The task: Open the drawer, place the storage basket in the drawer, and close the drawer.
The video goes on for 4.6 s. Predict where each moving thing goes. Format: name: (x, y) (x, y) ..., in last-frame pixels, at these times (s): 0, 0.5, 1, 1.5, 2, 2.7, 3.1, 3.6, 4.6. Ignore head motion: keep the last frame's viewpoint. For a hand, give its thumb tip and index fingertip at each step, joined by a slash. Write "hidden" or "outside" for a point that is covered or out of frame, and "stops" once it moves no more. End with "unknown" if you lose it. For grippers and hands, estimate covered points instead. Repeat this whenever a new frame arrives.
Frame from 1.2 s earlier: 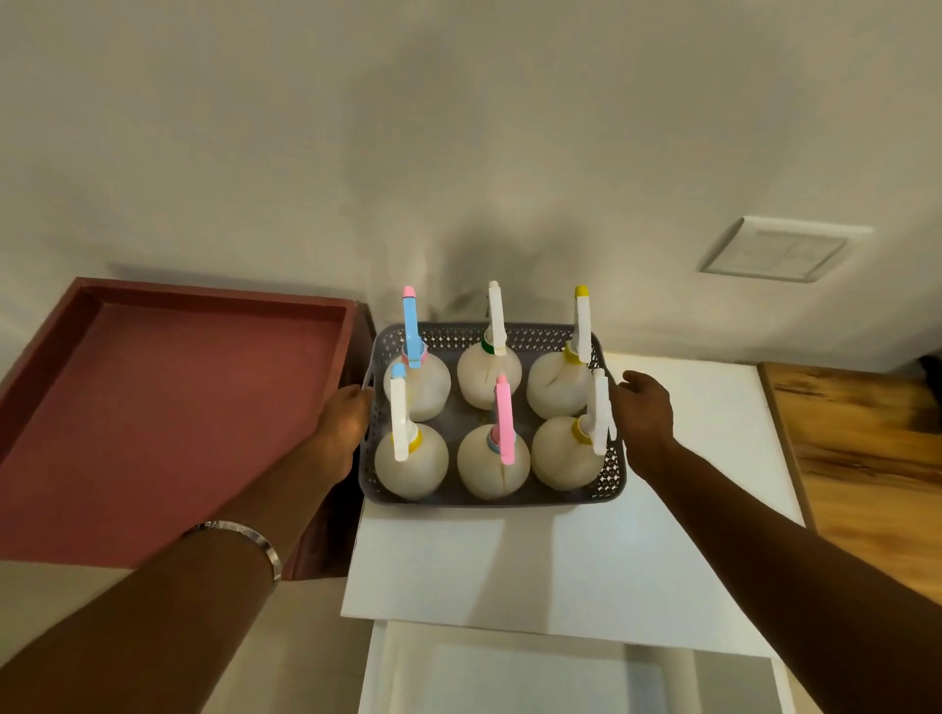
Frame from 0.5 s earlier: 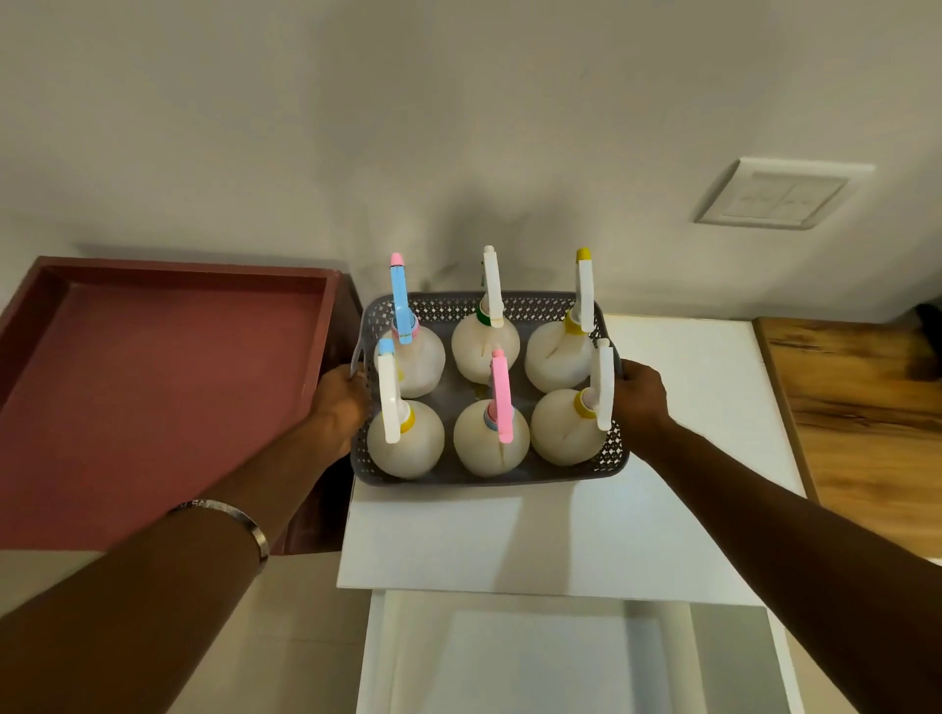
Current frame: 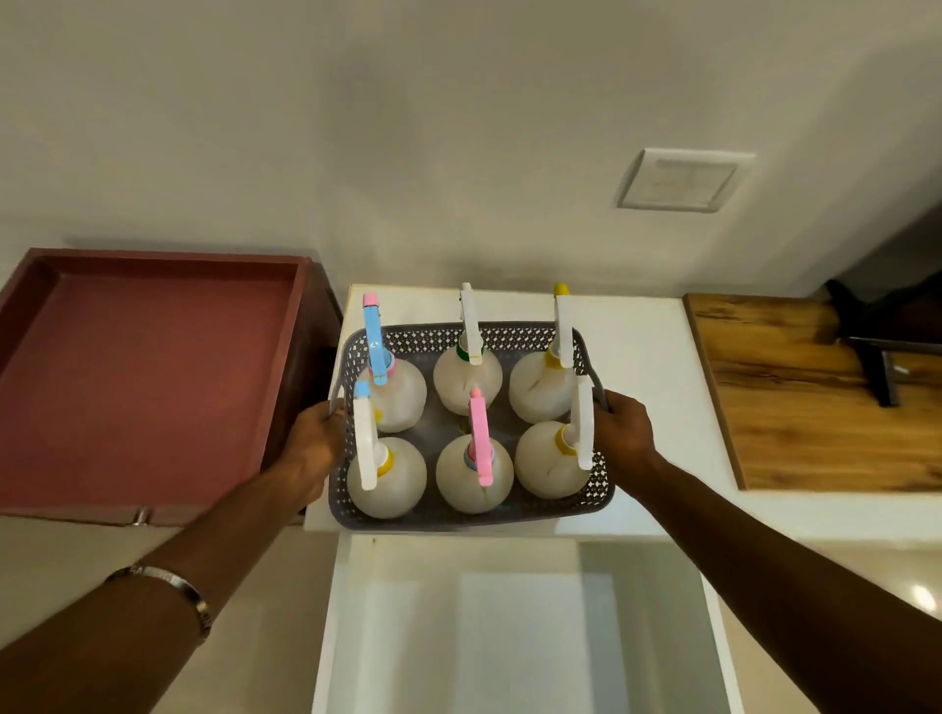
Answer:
gray perforated basket of spray bottles: (471, 427) (551, 592) (558, 709) (519, 666) (511, 656) (504, 650) stops
left hand: (344, 417)/(353, 416) (405, 571)/(421, 570) (425, 673)/(440, 676) (414, 651)/(421, 647) (423, 637)/(425, 630) (417, 634)/(417, 624) (419, 634)/(418, 626) (389, 638)/(394, 634) outside
right hand: (588, 408)/(581, 419) (689, 573)/(673, 580) (692, 680)/(672, 680) (629, 658)/(614, 648) (606, 645)/(594, 636) (599, 641)/(588, 627) (600, 644)/(590, 632) (633, 661)/(644, 647) outside

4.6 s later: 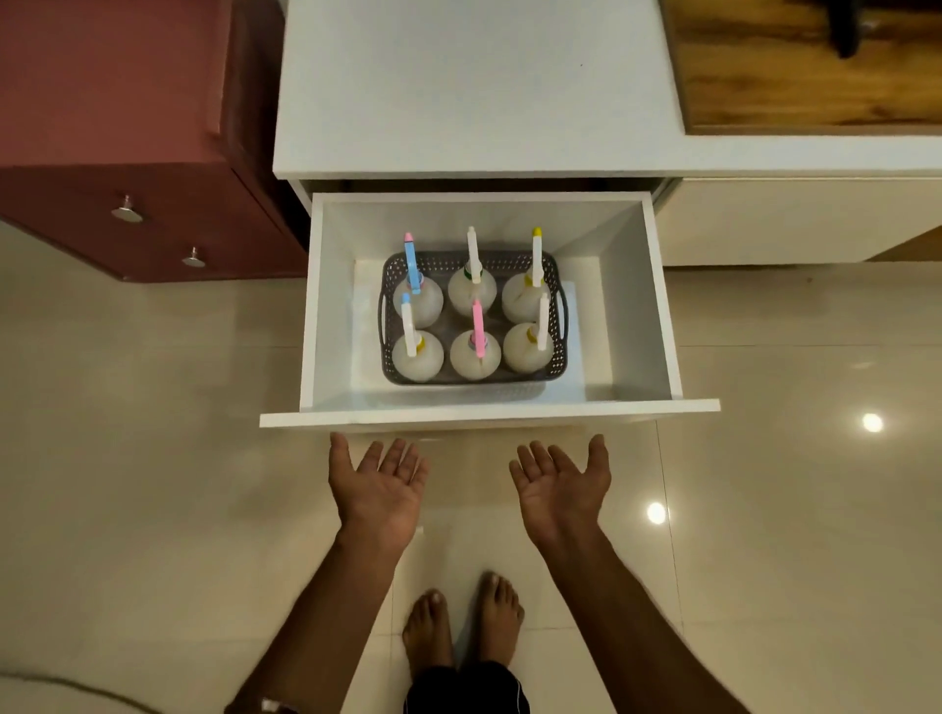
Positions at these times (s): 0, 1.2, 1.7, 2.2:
white drawer: (489, 309) (480, 223) (477, 200) (476, 198)
left hand: (347, 429)/(391, 434) (360, 224)/(395, 261) (354, 146)/(396, 183) (356, 138)/(401, 169)
right hand: (583, 436)/(542, 446) (574, 227)/(528, 263) (566, 152)/(523, 194) (562, 144)/(519, 186)

